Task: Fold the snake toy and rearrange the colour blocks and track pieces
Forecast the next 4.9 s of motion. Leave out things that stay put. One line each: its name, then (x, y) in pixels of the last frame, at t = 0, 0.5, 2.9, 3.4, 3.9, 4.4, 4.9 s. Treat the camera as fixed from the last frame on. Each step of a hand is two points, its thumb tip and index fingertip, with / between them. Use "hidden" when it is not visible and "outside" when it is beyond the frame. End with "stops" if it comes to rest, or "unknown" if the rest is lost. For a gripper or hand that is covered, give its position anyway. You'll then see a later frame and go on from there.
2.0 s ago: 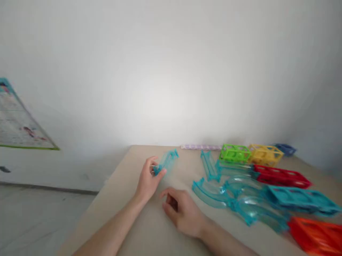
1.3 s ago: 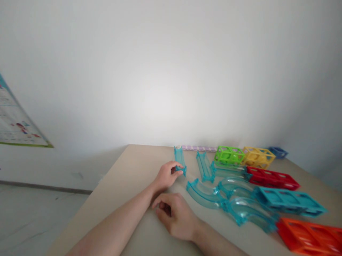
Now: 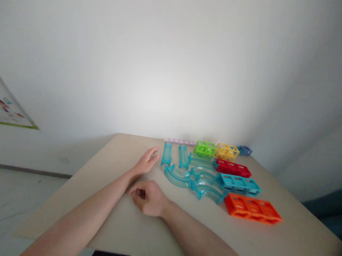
purple and white snake puzzle toy: (184, 142) (184, 142) (185, 142) (182, 143) (174, 142) (163, 134) (180, 148)
left hand: (157, 156)/(159, 149) (159, 162)/(160, 150) (164, 142)/(164, 141) (158, 141)/(158, 141) (148, 143)/(150, 141) (131, 146)/(133, 144) (130, 146)/(133, 141)

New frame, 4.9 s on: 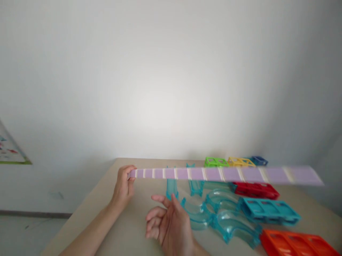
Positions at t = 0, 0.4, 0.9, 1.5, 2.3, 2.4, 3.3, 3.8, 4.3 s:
purple and white snake puzzle toy: (190, 174) (163, 217) (158, 219) (157, 225) (155, 231) (156, 228) (157, 218) stops
left hand: (131, 176)/(135, 169) (138, 175)/(137, 167) (158, 195)/(159, 203) (153, 203)/(156, 203) unknown
right hand: (172, 193)/(152, 198) (159, 206)/(149, 198) (153, 208)/(150, 217) (158, 204)/(143, 218) (157, 209)/(142, 226) (157, 209)/(144, 229) (163, 201)/(152, 218) (158, 208)/(151, 230) (158, 206)/(153, 230)

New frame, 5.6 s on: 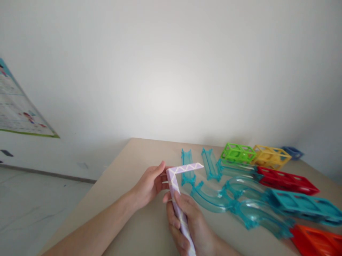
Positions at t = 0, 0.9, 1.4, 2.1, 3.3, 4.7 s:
purple and white snake puzzle toy: (176, 193) (176, 199) (177, 199) (176, 198) (172, 208) (177, 197)
left hand: (167, 162)/(179, 175) (173, 179)/(180, 176) (171, 180)/(180, 170) (172, 174)/(175, 166) (173, 178)/(168, 200) (162, 164)/(163, 169)
right hand: (176, 189)/(166, 199) (174, 189)/(166, 204) (180, 190)/(175, 212) (176, 191)/(168, 205) (177, 188)/(170, 211) (179, 190)/(169, 202)

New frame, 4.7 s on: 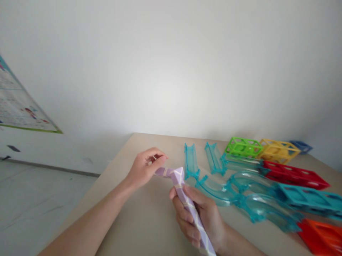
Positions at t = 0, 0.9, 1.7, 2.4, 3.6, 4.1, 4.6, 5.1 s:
purple and white snake puzzle toy: (182, 191) (177, 193) (180, 193) (175, 193) (172, 195) (177, 198) (177, 196) (179, 203)
left hand: (167, 158)/(167, 163) (175, 179)/(171, 188) (177, 168)/(172, 187) (175, 174)/(166, 189) (173, 179)/(162, 189) (165, 169)/(180, 180) (168, 166)/(177, 181) (177, 174)/(175, 190)
right hand: (184, 184)/(174, 195) (185, 183)/(175, 203) unknown

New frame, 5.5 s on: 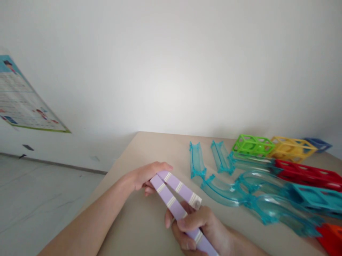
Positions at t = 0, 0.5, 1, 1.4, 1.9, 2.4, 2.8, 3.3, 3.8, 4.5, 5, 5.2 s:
purple and white snake puzzle toy: (175, 199) (188, 188) (181, 185) (182, 184) (179, 186) (183, 183) (192, 177) (185, 181) (170, 191) (167, 194) stops
left hand: (172, 166)/(160, 183) (172, 157)/(175, 174) (177, 160)/(179, 161) (184, 175)/(184, 174) (182, 180)/(183, 181) (184, 171)/(184, 174) (168, 152)/(174, 154) (179, 164)/(183, 167) (165, 158)/(171, 171) (159, 159)/(165, 176) (162, 162)/(166, 179) (158, 160)/(163, 178)
right hand: (182, 225)/(167, 223) (190, 207)/(181, 199) (179, 193)/(173, 192) (181, 185)/(173, 193) (176, 193)/(174, 208) (181, 184)/(179, 198) (196, 180)/(198, 203) (192, 178)/(181, 194) (180, 191)/(170, 205) (182, 195)/(166, 214) (177, 195)/(166, 220) (182, 193)/(167, 222)

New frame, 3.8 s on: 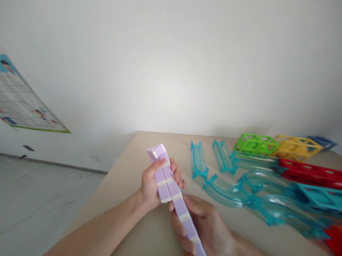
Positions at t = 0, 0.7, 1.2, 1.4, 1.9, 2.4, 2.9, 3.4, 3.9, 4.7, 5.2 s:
purple and white snake puzzle toy: (172, 192) (168, 195) (169, 197) (167, 197) (168, 200) (165, 213) (175, 186) (173, 187) (191, 190) (176, 194) (171, 196)
left hand: (166, 159)/(172, 172) (160, 159)/(166, 177) (163, 162)/(167, 180) (158, 160)/(163, 179) (162, 169)/(165, 185) (167, 191)/(173, 209) (184, 170)/(177, 172) (183, 167)/(178, 176) (181, 185)/(184, 168) (187, 171)/(186, 172) (187, 177)/(183, 179)
right hand: (182, 193)/(171, 207) (184, 196)/(167, 217) (178, 196)/(167, 222) (183, 195)/(168, 224) (183, 199)/(169, 235) (171, 219)/(168, 248) (172, 204)/(171, 208) (175, 208)/(174, 216) (197, 183)/(186, 199) (186, 185)/(188, 197) (182, 190)/(184, 208)

